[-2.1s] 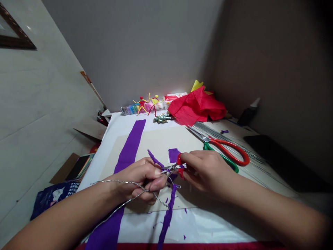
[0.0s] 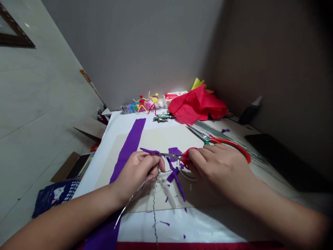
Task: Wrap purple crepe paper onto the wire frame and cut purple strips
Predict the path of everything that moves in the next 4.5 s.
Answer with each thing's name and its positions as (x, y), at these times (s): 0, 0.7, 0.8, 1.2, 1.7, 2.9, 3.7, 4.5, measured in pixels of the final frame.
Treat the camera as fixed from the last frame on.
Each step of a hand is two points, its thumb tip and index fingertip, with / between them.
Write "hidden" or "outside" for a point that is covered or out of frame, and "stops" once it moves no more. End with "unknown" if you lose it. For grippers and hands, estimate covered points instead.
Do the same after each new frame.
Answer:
wire figure frame with purple crepe paper: (158, 171) (159, 169) (159, 170) (157, 172) (169, 178) (165, 160) (167, 160) (164, 160)
small red-handled scissors: (179, 157) (178, 154) (177, 154) (195, 150) (193, 150) (179, 152) (174, 155) (178, 150)
left hand: (159, 158)/(163, 171) (158, 152)/(166, 160) (158, 153)/(165, 163) (158, 157)/(160, 167) (171, 166)/(176, 178) (158, 155)/(165, 161) (168, 162)/(174, 165) (159, 155)/(167, 161)
right hand: (193, 157)/(198, 164) (188, 160)/(191, 157) (188, 160)/(191, 158) (188, 157)/(183, 151) (182, 162)/(179, 148) (185, 161)/(184, 157) (173, 170)/(177, 165) (184, 158)/(185, 155)

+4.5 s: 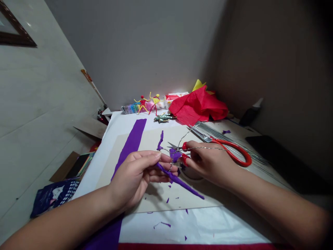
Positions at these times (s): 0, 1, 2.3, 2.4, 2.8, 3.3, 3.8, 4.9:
wire figure frame with purple crepe paper: (168, 160) (164, 172) (163, 174) (163, 175) (163, 174) (165, 175) stops
small red-handled scissors: (181, 150) (180, 154) (181, 155) stops
left hand: (163, 155)/(170, 160) (157, 161)/(163, 173) (156, 161)/(161, 173) (156, 161)/(161, 173) (156, 161)/(161, 173) (158, 162)/(163, 174) stops
right hand: (186, 158)/(187, 156) (188, 156)/(191, 153) (190, 155)/(195, 156) (190, 155)/(195, 156) (191, 155)/(194, 156) (191, 155)/(195, 155) (191, 157)/(194, 157) (191, 160)/(192, 160)

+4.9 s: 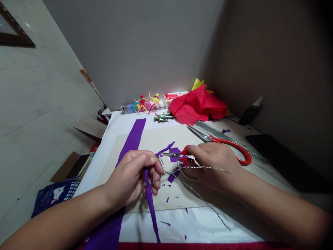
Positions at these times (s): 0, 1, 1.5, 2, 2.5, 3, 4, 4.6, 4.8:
wire figure frame with purple crepe paper: (164, 172) (164, 172) (164, 172) (167, 171) (174, 176) (175, 175) (176, 172) (177, 169) (174, 171)
small red-handled scissors: (180, 156) (177, 158) (177, 158) (199, 139) (200, 142) (199, 144) (191, 154) (192, 153) (194, 151)
left hand: (157, 160)/(161, 171) (157, 160)/(161, 171) (157, 160)/(162, 171) (161, 165)/(167, 178) (169, 174)/(175, 189) (172, 180)/(168, 194) (173, 175)/(172, 185) (174, 168)/(179, 165) (171, 167)/(175, 167)
right hand: (190, 159)/(191, 159) (185, 162)/(187, 161) (189, 160)/(189, 163) (185, 151)/(184, 141) (187, 157)/(186, 146) (185, 158)/(186, 148) (186, 172)/(185, 154) (187, 171)/(186, 153) (185, 167)/(185, 149)

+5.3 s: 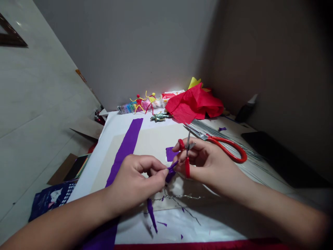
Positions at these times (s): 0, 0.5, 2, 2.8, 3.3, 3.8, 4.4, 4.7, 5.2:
wire figure frame with purple crepe paper: (165, 185) (152, 185) (139, 170) (134, 171) (137, 169) (153, 158) stops
small red-handled scissors: (187, 153) (186, 147) (191, 144) (191, 140) (183, 139) stops
thin white tape roll: (189, 166) (189, 166) (189, 166) (189, 166) (186, 167) (183, 160) (167, 161) (169, 172) (170, 174)
left hand: (166, 171)/(168, 176) (159, 163)/(156, 170) (147, 150)/(147, 156) (145, 153)/(146, 160) (145, 152)/(147, 156) (145, 151)/(150, 148) (161, 171)/(171, 168) (173, 184)/(176, 197) (175, 174)/(176, 196)
right hand: (181, 171)/(178, 153) (186, 156)/(184, 148) (203, 148)/(206, 154) (201, 144)/(203, 149) (186, 151)/(185, 153) (187, 145)/(181, 145) (183, 155)/(172, 154) (181, 166)/(166, 163) (181, 171)/(174, 172)

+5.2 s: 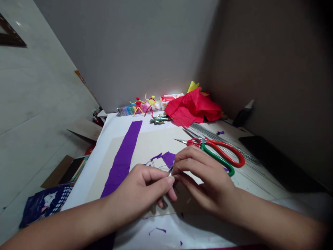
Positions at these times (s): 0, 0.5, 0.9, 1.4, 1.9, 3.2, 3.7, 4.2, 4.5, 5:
wire figure frame with purple crepe paper: (155, 162) (155, 162) (155, 162) (155, 162) hidden (149, 188) (141, 194) (136, 187) (136, 186) (133, 183)
thin white tape roll: (171, 179) (170, 194) (176, 164) (190, 166) stops
left hand: (176, 179)/(176, 201) (170, 180)/(171, 200) (169, 165)/(176, 170) (147, 160)/(153, 156) unknown
right hand: (182, 176)/(176, 177) (193, 172)/(190, 179) (185, 159)/(186, 148) (184, 150)/(180, 139) (180, 157)/(172, 147) (173, 169)/(165, 158) (167, 185)/(153, 168) (176, 158)/(164, 149) (177, 158)/(164, 154) (172, 166)/(159, 159)

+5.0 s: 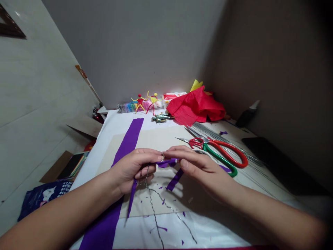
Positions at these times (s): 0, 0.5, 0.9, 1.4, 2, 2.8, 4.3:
wire figure frame with purple crepe paper: (147, 179) (144, 180) (142, 180) (143, 181) (142, 183) (147, 189) (162, 198)
left hand: (164, 158)/(164, 162) (165, 160)/(163, 163) (162, 159)/(156, 164) (163, 162)/(160, 165) (162, 162)/(158, 164) (167, 167)/(160, 169) (177, 174)/(174, 178)
right hand: (179, 163)/(166, 156) (180, 172)/(165, 156) (178, 174)/(164, 157) (179, 180)/(166, 158) (179, 179)/(165, 160) (183, 166)/(175, 164) (189, 165)/(190, 167)

